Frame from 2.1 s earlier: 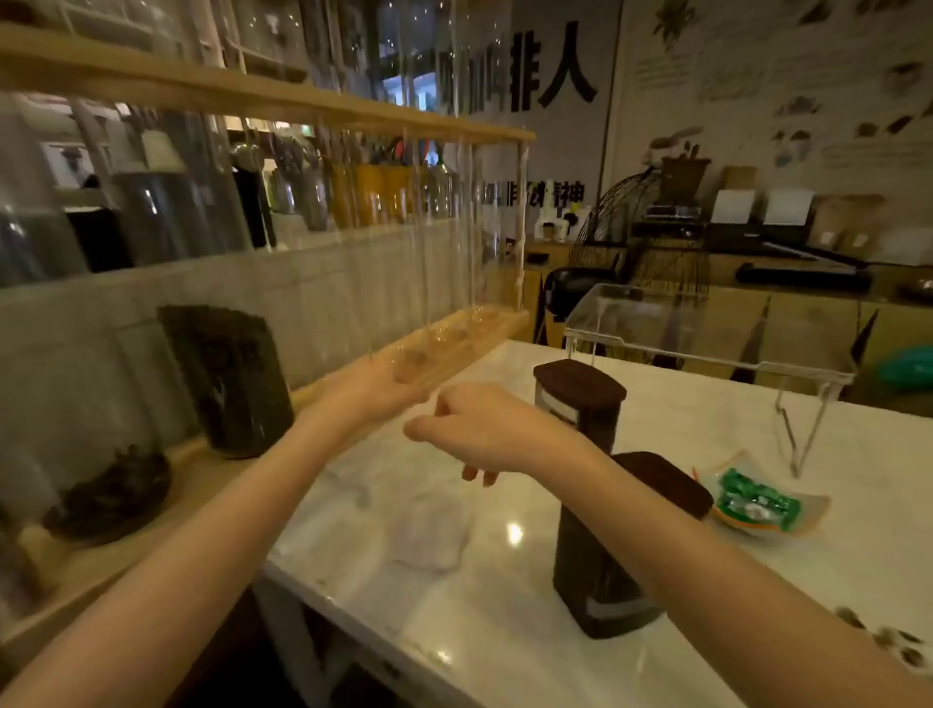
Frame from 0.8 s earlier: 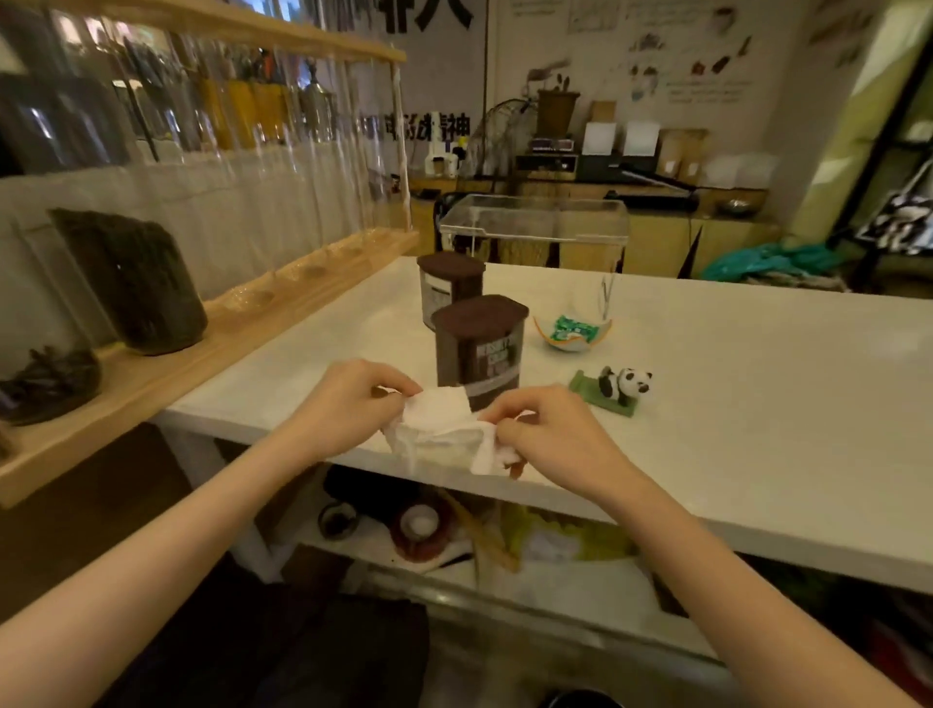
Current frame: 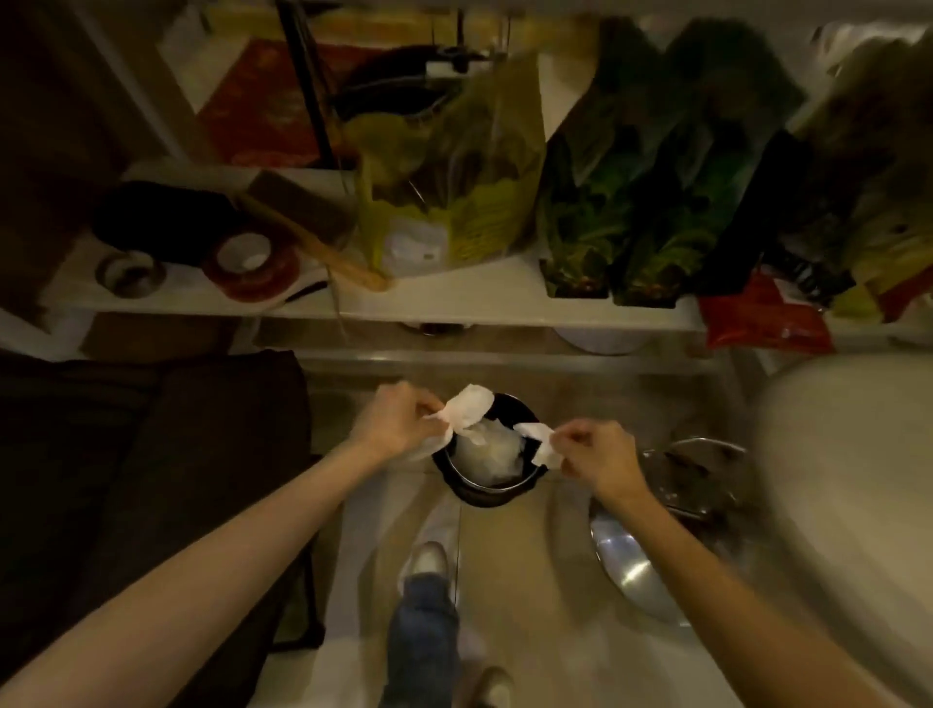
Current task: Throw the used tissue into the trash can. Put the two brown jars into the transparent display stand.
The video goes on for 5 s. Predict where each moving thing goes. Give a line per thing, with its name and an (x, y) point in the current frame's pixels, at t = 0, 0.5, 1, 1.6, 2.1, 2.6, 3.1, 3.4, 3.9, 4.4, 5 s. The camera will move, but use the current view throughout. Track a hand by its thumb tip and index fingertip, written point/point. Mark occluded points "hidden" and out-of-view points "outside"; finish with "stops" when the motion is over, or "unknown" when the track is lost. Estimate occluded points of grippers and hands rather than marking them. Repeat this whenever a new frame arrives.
crumpled white tissue: (485, 429) (485, 456) (491, 446) (508, 438) (508, 438) hidden hidden hidden hidden hidden hidden
left hand: (446, 425)/(443, 408) (466, 450)/(468, 447) (477, 455)/(473, 441) (517, 385)/(504, 365) outside unknown
right hand: (556, 438)/(551, 436) (516, 467)/(509, 464) (505, 458)/(511, 449) (544, 376)/(542, 358) outside outside outside outside outside outside outside

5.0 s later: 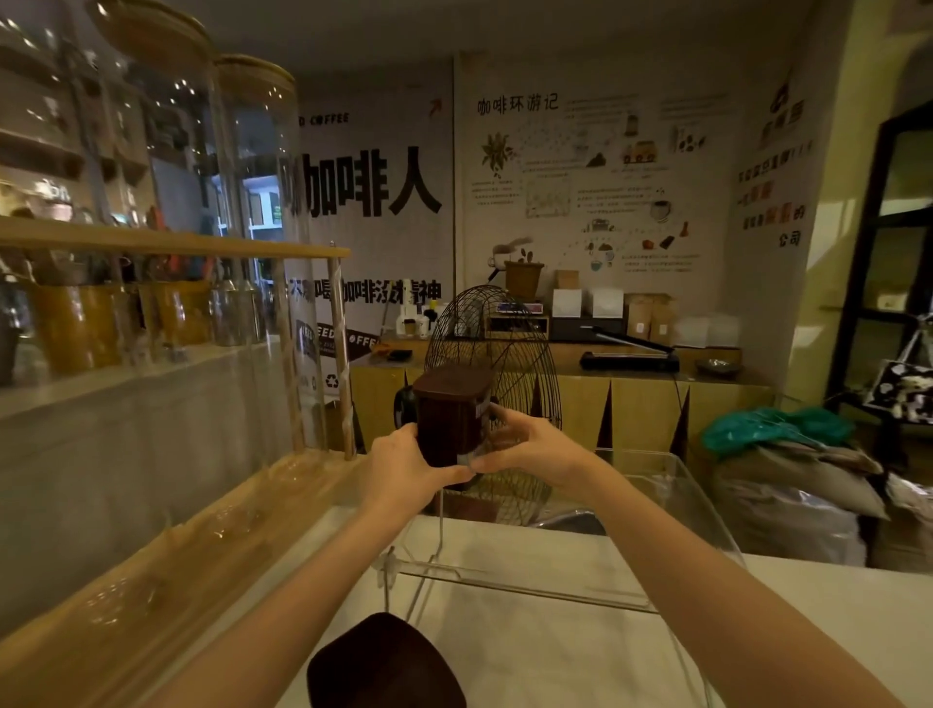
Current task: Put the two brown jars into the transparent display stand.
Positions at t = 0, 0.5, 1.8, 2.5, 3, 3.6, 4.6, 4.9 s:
brown cocoa jar with barcode label: (386, 677) (386, 677) outside outside (449, 516) (528, 454) (520, 439) (520, 438)
left hand: (479, 470)/(436, 434) (482, 476)/(427, 440) outside/(306, 627) outside/(370, 687) (437, 577)/(430, 497) (519, 467)/(504, 432) (516, 445)/(494, 424) (525, 453)/(490, 416)
right hand: (470, 466)/(480, 407) (466, 483)/(481, 431) outside/(423, 678) outside/(398, 698) (438, 599)/(457, 481) (515, 492)/(541, 443) (536, 481)/(539, 456) (545, 553)/(536, 499)

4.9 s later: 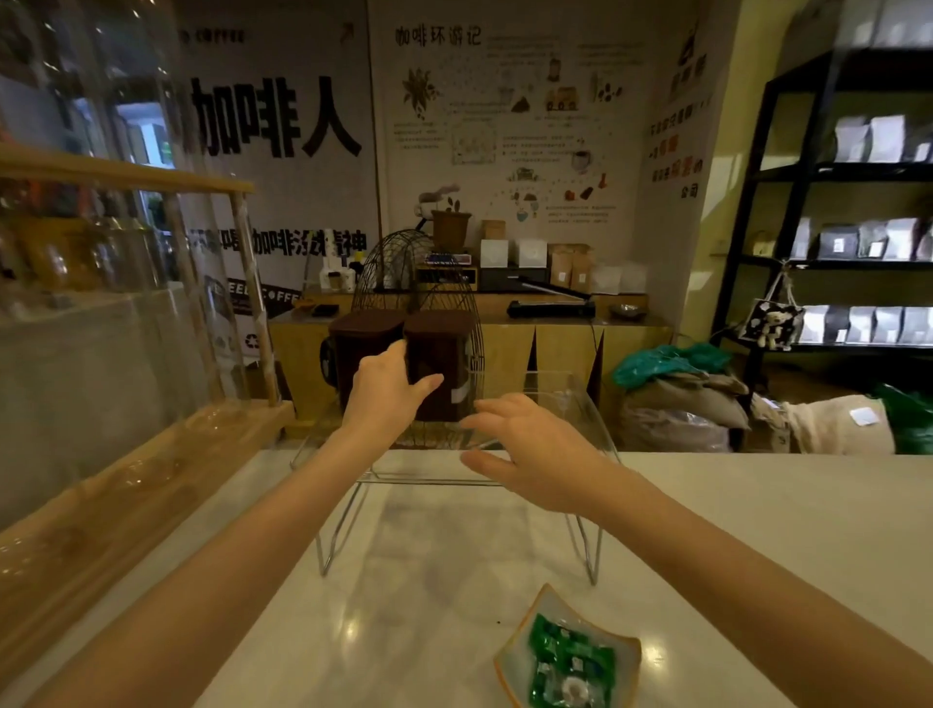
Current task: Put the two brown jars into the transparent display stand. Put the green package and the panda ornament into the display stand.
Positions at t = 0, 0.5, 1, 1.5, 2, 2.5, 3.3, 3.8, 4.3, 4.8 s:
small dish with green packets: (569, 661) (569, 661) (556, 641) (563, 582) (556, 408) (548, 392) (543, 387) stops
left hand: (441, 374)/(409, 344) (502, 567)/(490, 506) (507, 666)/(534, 691) (520, 619)/(532, 620) (528, 415)/(536, 409) (536, 397)/(533, 394) (530, 389)/(522, 399) (547, 405)/(521, 362) (624, 688)/(602, 590) outside
right hand: (456, 449)/(450, 409) (599, 661)/(582, 626) (625, 639)/(604, 626) (642, 564)/(615, 563) (607, 372)/(586, 372) (578, 364)/(582, 364) (575, 363)/(577, 352) (629, 493)/(612, 447) outside outside

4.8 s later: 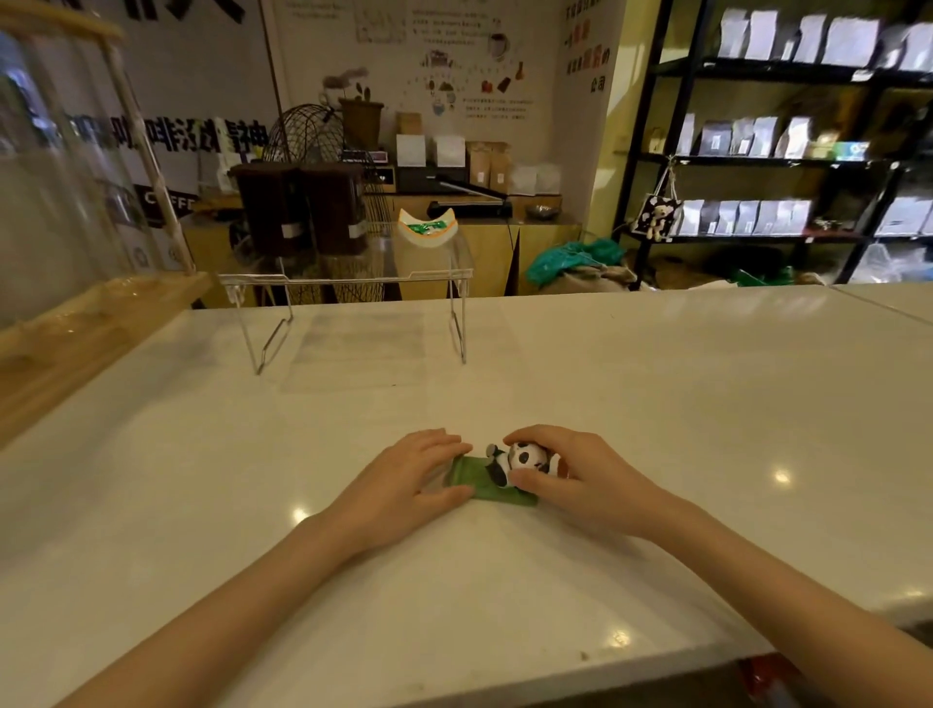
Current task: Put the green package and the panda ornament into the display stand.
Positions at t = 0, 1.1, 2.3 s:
panda ornament on green base: (506, 472) (440, 228) (438, 238)
left hand: (480, 490)/(475, 440) (414, 247)/(422, 226) (422, 240)/(420, 239)
right hand: (509, 467)/(497, 436) (447, 218)/(439, 194) (451, 229)/(459, 214)

